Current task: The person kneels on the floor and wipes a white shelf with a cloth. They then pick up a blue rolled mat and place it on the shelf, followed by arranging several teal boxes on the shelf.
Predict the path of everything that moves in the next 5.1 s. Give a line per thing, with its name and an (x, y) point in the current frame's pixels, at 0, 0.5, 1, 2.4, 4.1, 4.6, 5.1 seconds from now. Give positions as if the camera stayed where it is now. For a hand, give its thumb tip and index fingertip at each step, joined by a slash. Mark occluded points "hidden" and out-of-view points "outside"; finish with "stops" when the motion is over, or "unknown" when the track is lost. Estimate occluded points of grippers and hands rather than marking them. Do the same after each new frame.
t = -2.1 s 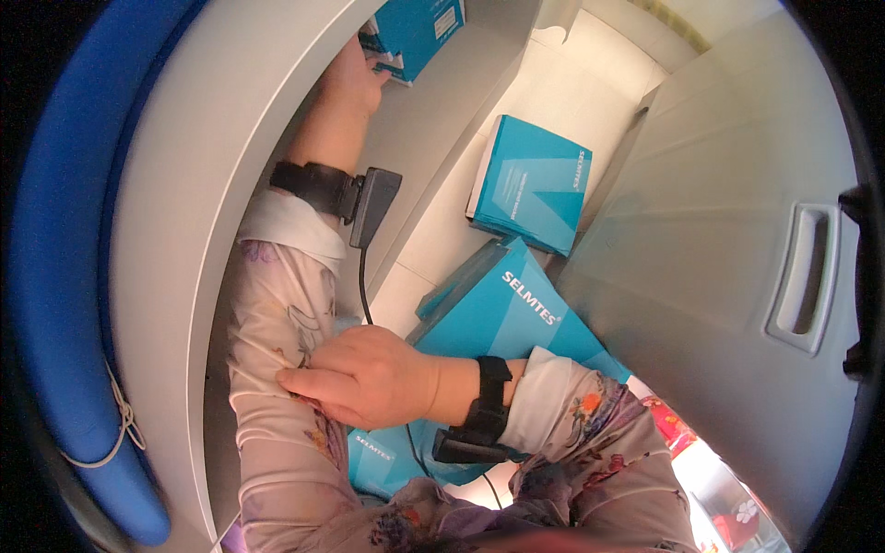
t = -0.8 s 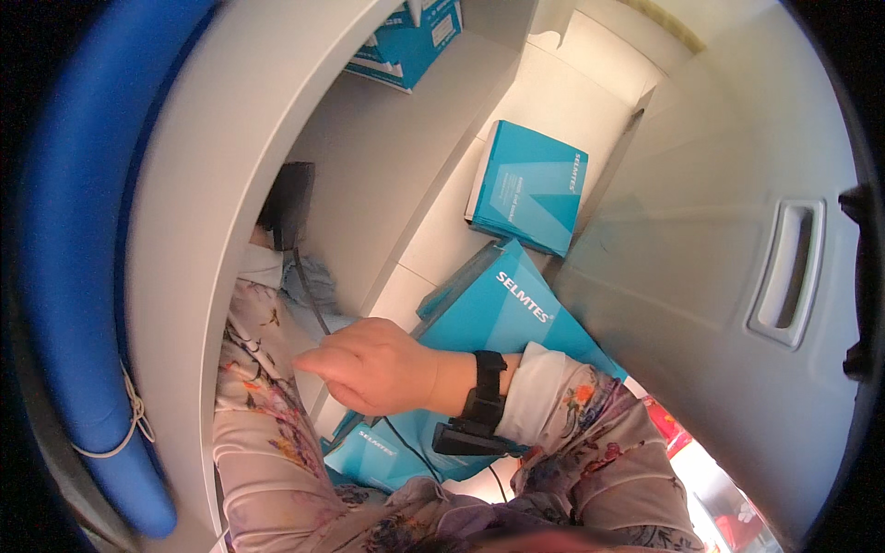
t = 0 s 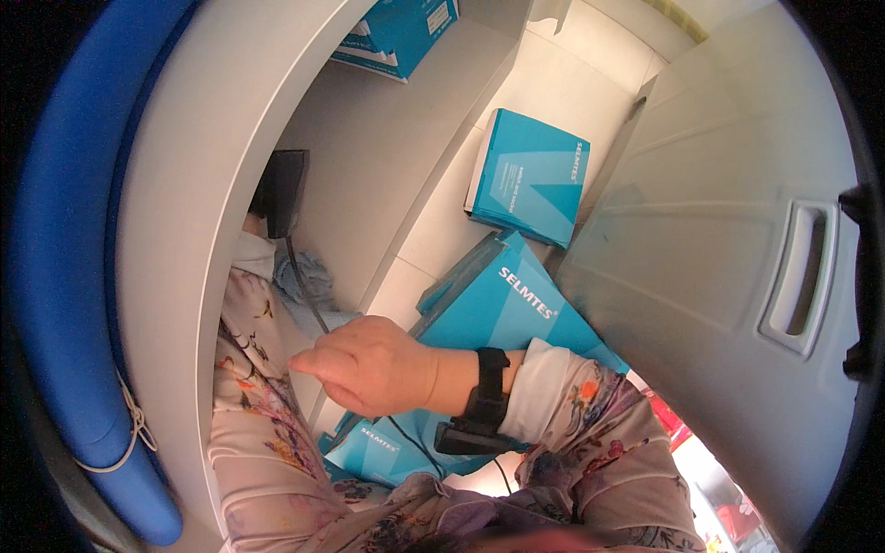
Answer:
teal SELMTES box: hidden hidden (364, 122) (514, 210) stops
teal SELMTES box: (390, 14) hidden hidden (397, 30) (576, 139) stops
teal SELMTES box: (412, 47) (412, 47) (412, 47) (412, 47) (397, 37) (386, 65) (337, 163)
right hand: (328, 380)/(296, 364) (325, 378)/(296, 363) (326, 380)/(297, 362) (320, 374)/(285, 345) (324, 361)/(300, 334) (326, 378)/(293, 359) (326, 375)/(298, 361)

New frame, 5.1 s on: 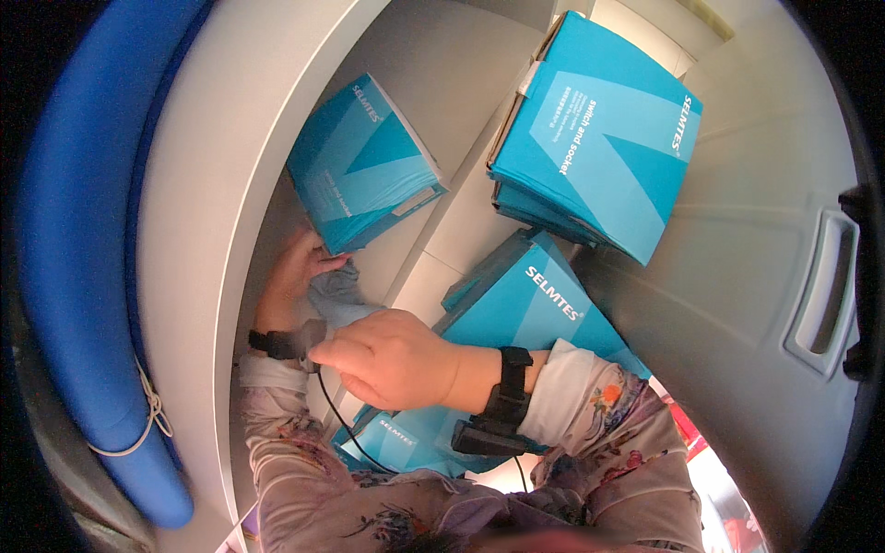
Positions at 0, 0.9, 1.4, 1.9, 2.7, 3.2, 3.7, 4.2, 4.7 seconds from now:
teal SELMTES box: (362, 163) (367, 160) (371, 156) (372, 169) (521, 117) (664, 133) stops
blue-grey cloth: (336, 290) (336, 290) (336, 290) (336, 290) hidden hidden (335, 276) (378, 202) (467, 68)
left hand: (320, 226)/(335, 224) (327, 231)/(344, 227) (336, 214)/(349, 209) (315, 234)/(322, 213) (363, 150)/(391, 126) (571, 18)/(573, 41) (346, 282)/(322, 248) (373, 188)/(352, 153) (473, 44)/(459, 22)
right hand: (344, 371)/(317, 355) (345, 368)/(319, 352) (343, 367)/(319, 352) (342, 365)/(317, 353) (338, 365)/(315, 352) (347, 373)/(326, 359) (348, 370)/(321, 358) (349, 376)/(317, 362) (371, 323)/(353, 291)

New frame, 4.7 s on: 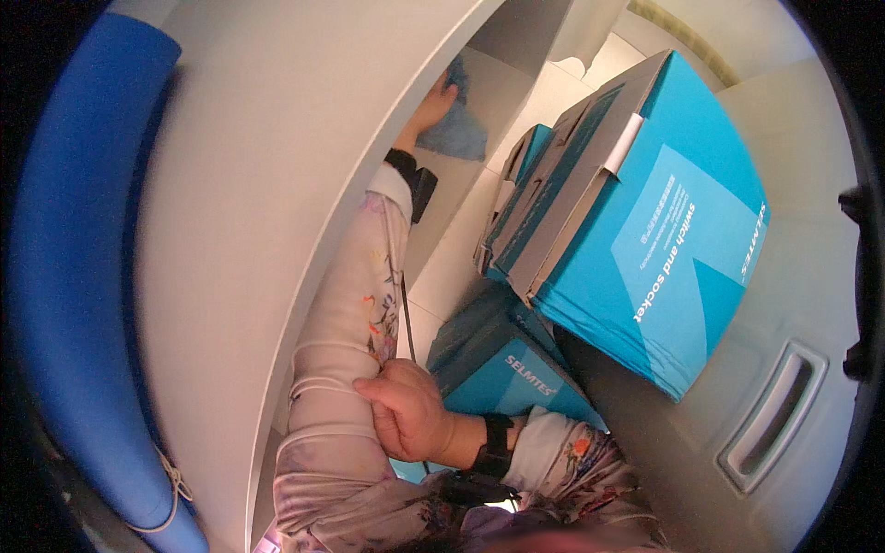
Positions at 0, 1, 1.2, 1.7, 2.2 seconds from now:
blue-grey cloth: (454, 118) (349, 312) (357, 301) (465, 138) (437, 167)
left hand: (460, 88)/(446, 61) (369, 336)/(349, 298) (354, 281)/(331, 243) (482, 153)/(483, 113) (412, 118)/(404, 86)
right hand: (370, 405)/(354, 385) (350, 424)/(332, 417) (348, 425)/(330, 419) (356, 435)/(334, 423) (355, 437)/(334, 423)

